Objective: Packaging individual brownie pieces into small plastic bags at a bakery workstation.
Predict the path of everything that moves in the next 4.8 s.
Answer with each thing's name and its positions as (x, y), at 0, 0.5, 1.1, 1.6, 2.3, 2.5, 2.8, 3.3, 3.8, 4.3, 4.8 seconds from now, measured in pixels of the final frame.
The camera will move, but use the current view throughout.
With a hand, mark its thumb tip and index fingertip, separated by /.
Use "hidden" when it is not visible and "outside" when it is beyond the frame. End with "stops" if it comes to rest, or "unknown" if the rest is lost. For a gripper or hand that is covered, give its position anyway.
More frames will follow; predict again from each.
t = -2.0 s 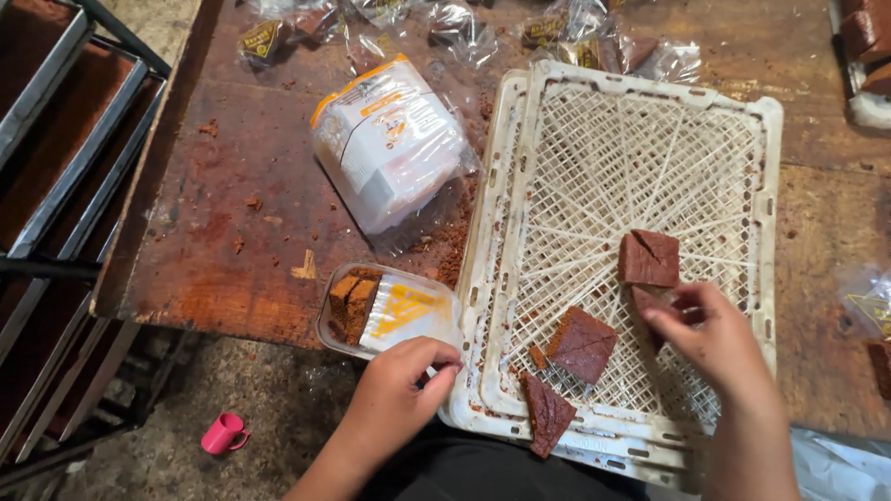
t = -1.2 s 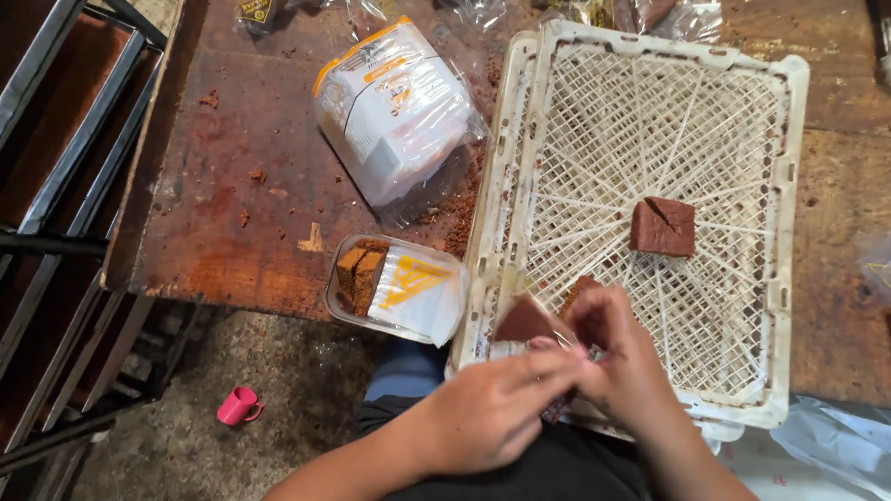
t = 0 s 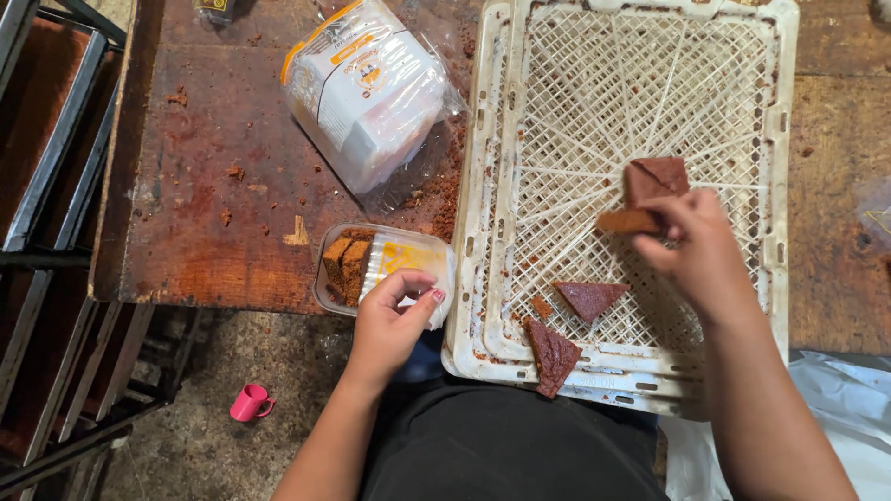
triangular brownie piece: (629, 221) (605, 250) (516, 301) hidden hidden hidden hidden hidden hidden hidden hidden
triangular brownie piece: (590, 298) (590, 298) (590, 298) (588, 288) (609, 254) (550, 280) (489, 217) (508, 201) (487, 287) hidden hidden
triangular brownie piece: (551, 356) (551, 356) (551, 356) (551, 356) (551, 356) (551, 356) (551, 356) (551, 356) (551, 356) (551, 356) (522, 334)
small clear bag with yellow print: (412, 270) (418, 264) (476, 256) hidden hidden hidden hidden hidden hidden hidden hidden
small clear bag with yellow print: hidden hidden hidden (409, 268) (408, 268) (413, 268) (418, 263) (408, 249) (436, 235) hidden hidden
left hand: (435, 293)/(434, 279) (428, 295)/(450, 262) (489, 302)/(520, 253) (437, 304)/(429, 303) (437, 305)/(434, 300) (445, 294)/(448, 287) (457, 300)/(484, 262) (429, 295)/(446, 244) (466, 298)/(502, 252) (441, 327)/(437, 326) (460, 332)/(488, 281)
right hand: (632, 244)/(640, 207) (609, 277)/(612, 243) (540, 339)/(535, 305) (600, 338)/(576, 288) (601, 278)/(645, 240) (571, 291)/(583, 256) (514, 321)/(506, 298) (543, 238)/(547, 185) (503, 311)/(492, 283) (606, 286)/(604, 257) (548, 348)/(521, 326)

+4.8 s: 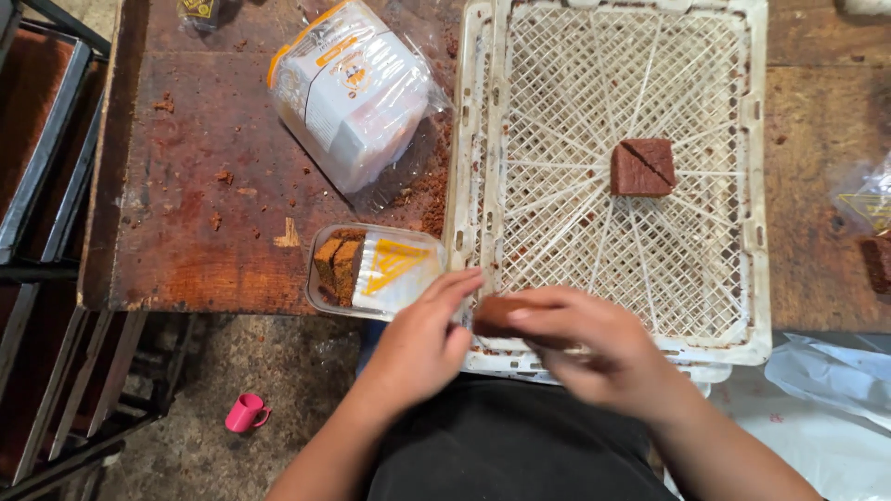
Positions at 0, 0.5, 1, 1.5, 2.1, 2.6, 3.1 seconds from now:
triangular brownie piece: (510, 317) (566, 5) hidden hidden hidden hidden hidden
triangular brownie piece: (654, 157) (654, 157) (617, 192) (500, 296) hidden hidden hidden
triangular brownie piece: (632, 177) (632, 177) (591, 212) (547, 268) (536, 282) (485, 281) hidden
small clear bag with yellow print: hidden (395, 272) (408, 277) (436, 231) hidden hidden hidden
small clear bag with yellow print: hidden hidden hidden (398, 281) (405, 277) (477, 285) hidden
left hand: (454, 329)/(479, 278) (437, 322)/(437, 314) (424, 299)/(410, 296) (479, 312)/(512, 272) (432, 308)/(432, 299) (498, 368)/(532, 331) (434, 383)/(426, 366)
right hand: (539, 339)/(512, 317) (662, 235)/(672, 178) (588, 216)/(607, 180) (517, 305)/(501, 290) (537, 297)/(537, 238) (516, 308)/(513, 275) (756, 276)/(776, 261)

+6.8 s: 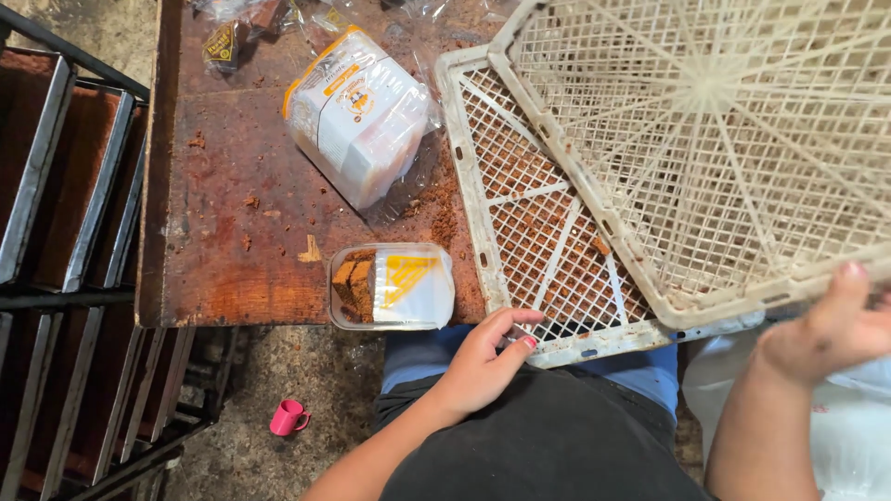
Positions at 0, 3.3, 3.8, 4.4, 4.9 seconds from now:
white plastic mesh tray: (710, 86) (852, 90) (852, 90) (852, 90) (724, 112)
left hand: (528, 341)/(544, 319) (543, 315)/(557, 295) (548, 316)/(560, 298) (515, 311)/(527, 294) (481, 342)/(478, 354)

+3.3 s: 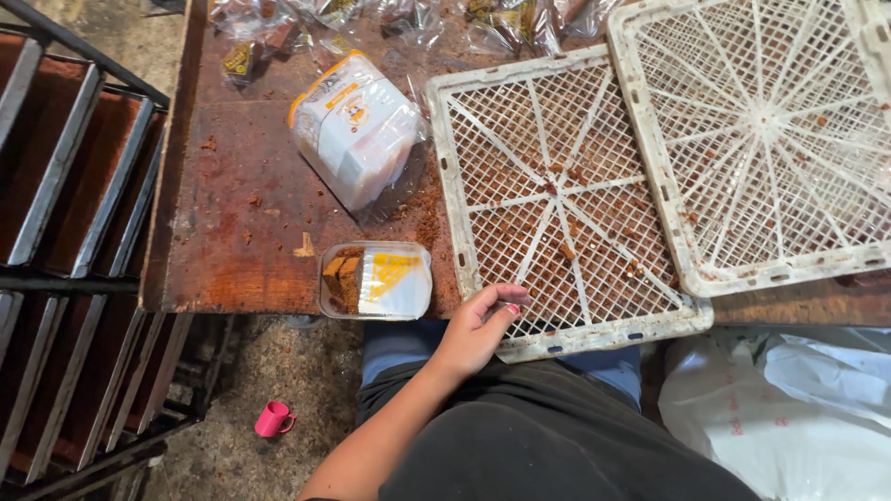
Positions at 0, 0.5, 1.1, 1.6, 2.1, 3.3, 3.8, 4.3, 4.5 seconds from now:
white plastic mesh tray: (764, 121) (764, 121) (764, 121) (667, 135) (559, 186) (559, 212) (559, 212) hidden hidden
white tray of cut brownies: hidden hidden hidden hidden hidden hidden (714, 46) (520, 197) (548, 180)
triangular brownie piece: hidden hidden hidden hidden hidden hidden hidden (423, 246) (449, 236)
triangular brownie piece: hidden hidden hidden hidden hidden hidden hidden (531, 230) (557, 219)
left hand: (513, 308)/(527, 290) (518, 309)/(530, 293) (488, 302)/(500, 288) (458, 331)/(455, 343) (473, 334)/(449, 309) (464, 329)/(437, 324) (453, 347)/(434, 332) (441, 350)/(442, 332) (433, 351)/(440, 344)

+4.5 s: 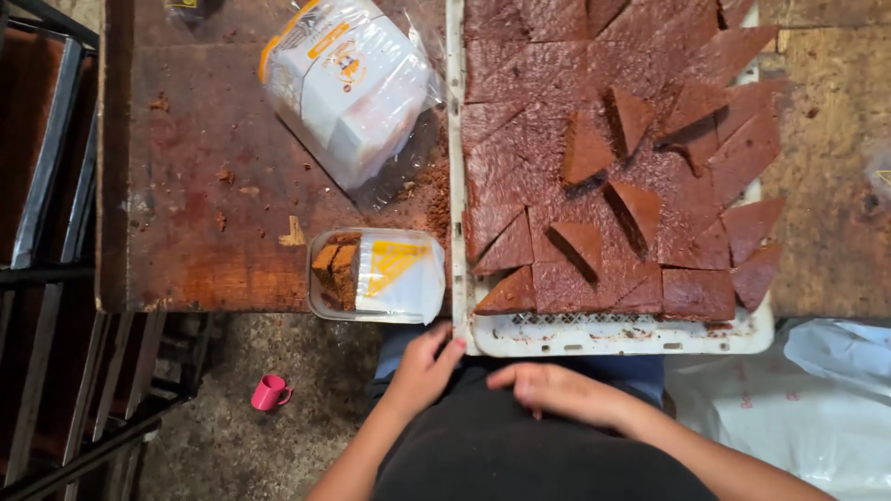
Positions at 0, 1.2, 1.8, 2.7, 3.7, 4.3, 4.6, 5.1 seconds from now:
triangular brownie piece: (508, 248) (580, 183) hidden hidden hidden hidden hidden hidden
triangular brownie piece: (489, 227) (489, 227) (489, 227) (528, 245) hidden hidden hidden hidden
triangular brownie piece: (510, 294) (510, 294) (510, 294) hidden (512, 279) (543, 364) hidden hidden
small clear bag with yellow print: (398, 274) (442, 249) hidden hidden hidden hidden hidden hidden
small clear bag with yellow print: hidden hidden (442, 249) (520, 253) hidden hidden hidden hidden
small clear bag with yellow print: hidden hidden hidden (437, 257) (457, 247) (539, 341) (594, 28) hidden
left hand: (460, 340)/(466, 331) (449, 270)/(466, 246) (472, 288)/(477, 277) (532, 325)/(569, 308) (476, 274)/(505, 229) (525, 324)/(563, 294) (478, 277)/(470, 260) (452, 282)/(456, 275)
right hand: (517, 390)/(490, 385) (600, 209)/(600, 190) (635, 204)/(669, 137) (547, 272)/(548, 237) (534, 293)/(520, 269) (545, 335)/(538, 333) (664, 161)/(639, 131) (543, 200)/(546, 163)

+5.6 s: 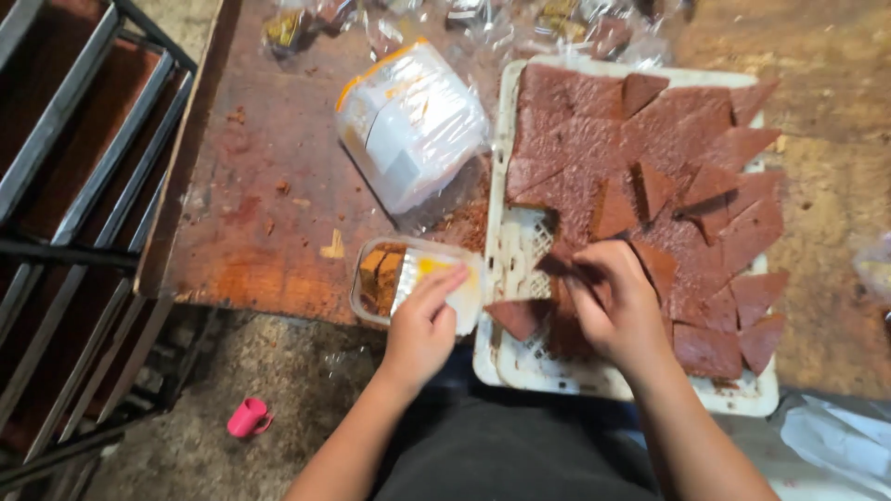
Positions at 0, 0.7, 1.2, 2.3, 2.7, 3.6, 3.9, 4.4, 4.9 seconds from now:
triangular brownie piece: (517, 317) (517, 317) (540, 317) hidden hidden hidden hidden hidden hidden
triangular brownie piece: (608, 292) (608, 292) (608, 292) (665, 295) (593, 320) hidden hidden hidden hidden
triangular brownie piece: (656, 266) (656, 266) (656, 266) (656, 266) (656, 266) (690, 268) (706, 266) (572, 294) hidden
small clear bag with yellow print: hidden hidden hidden hidden hidden (477, 285) (508, 296) (549, 292) hidden
left hand: (449, 306)/(472, 271) (482, 313)/(475, 306) (469, 308)/(497, 284) (463, 306)/(448, 300) (480, 293)/(476, 292) (490, 323)/(497, 321) (523, 338)/(536, 330) (568, 347)/(605, 328) (525, 328)/(527, 324)
right hand: (568, 290)/(567, 273) (579, 311)/(551, 258) (571, 339)/(556, 310) (642, 295)/(672, 279) (576, 336)/(577, 309) (660, 279)/(682, 230) (703, 277)/(721, 265) (590, 335)/(590, 310) (572, 357)/(567, 323)

